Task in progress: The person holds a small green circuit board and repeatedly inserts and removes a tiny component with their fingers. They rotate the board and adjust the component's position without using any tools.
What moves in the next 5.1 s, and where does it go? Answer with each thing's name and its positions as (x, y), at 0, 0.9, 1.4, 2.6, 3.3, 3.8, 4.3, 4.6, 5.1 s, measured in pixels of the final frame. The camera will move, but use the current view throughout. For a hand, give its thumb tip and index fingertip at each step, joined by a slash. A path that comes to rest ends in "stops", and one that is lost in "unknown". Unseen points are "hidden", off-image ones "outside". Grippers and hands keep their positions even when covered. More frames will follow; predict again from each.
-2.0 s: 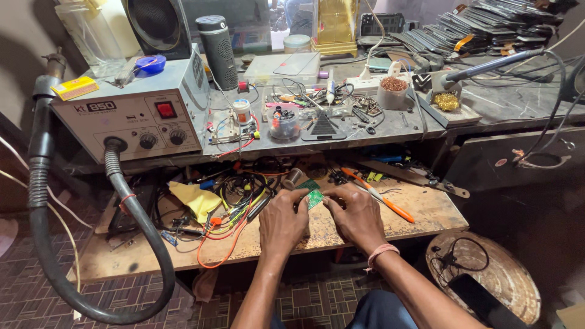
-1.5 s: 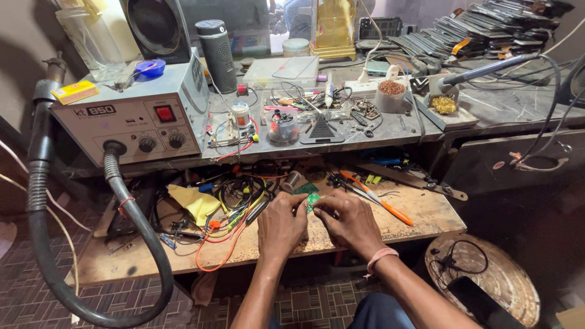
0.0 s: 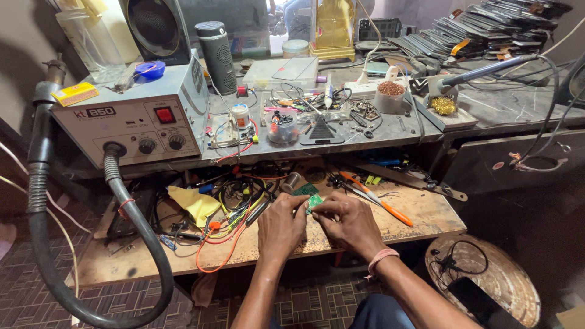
left hand: (305, 203)/(306, 197) (306, 204)/(306, 198) (306, 201)/(306, 199) (316, 209)/(306, 197) (316, 209)/(308, 198) (315, 210)/(308, 201) (318, 210)/(308, 202) (322, 215)/(310, 204) (313, 209)/(305, 193)
right hand: (314, 216)/(315, 210) (321, 207)/(321, 201) (322, 198)/(327, 195) (323, 208)/(322, 202) (322, 210)/(320, 204) (328, 203)/(326, 197) (330, 199)/(333, 197) (331, 195)/(335, 194) (326, 202)/(327, 198)

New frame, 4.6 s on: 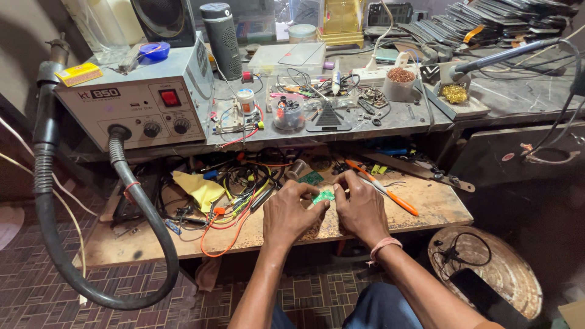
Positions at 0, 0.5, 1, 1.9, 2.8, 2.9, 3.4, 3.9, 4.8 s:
left hand: (326, 204)/(314, 193) (316, 198)/(309, 181) (315, 196)/(307, 185) (318, 195)/(312, 174) (315, 192)/(314, 186) (315, 191)/(316, 183) (322, 196)/(314, 185) (320, 196)/(316, 182) (320, 195)/(318, 181)
right hand: (336, 184)/(339, 183) (330, 191)/(331, 187) (330, 193)/(332, 190) (331, 191)/(335, 190) (339, 187)/(337, 184) (337, 190)/(336, 188) (329, 193)/(334, 191) (334, 190)/(335, 185) (337, 196)/(331, 195)

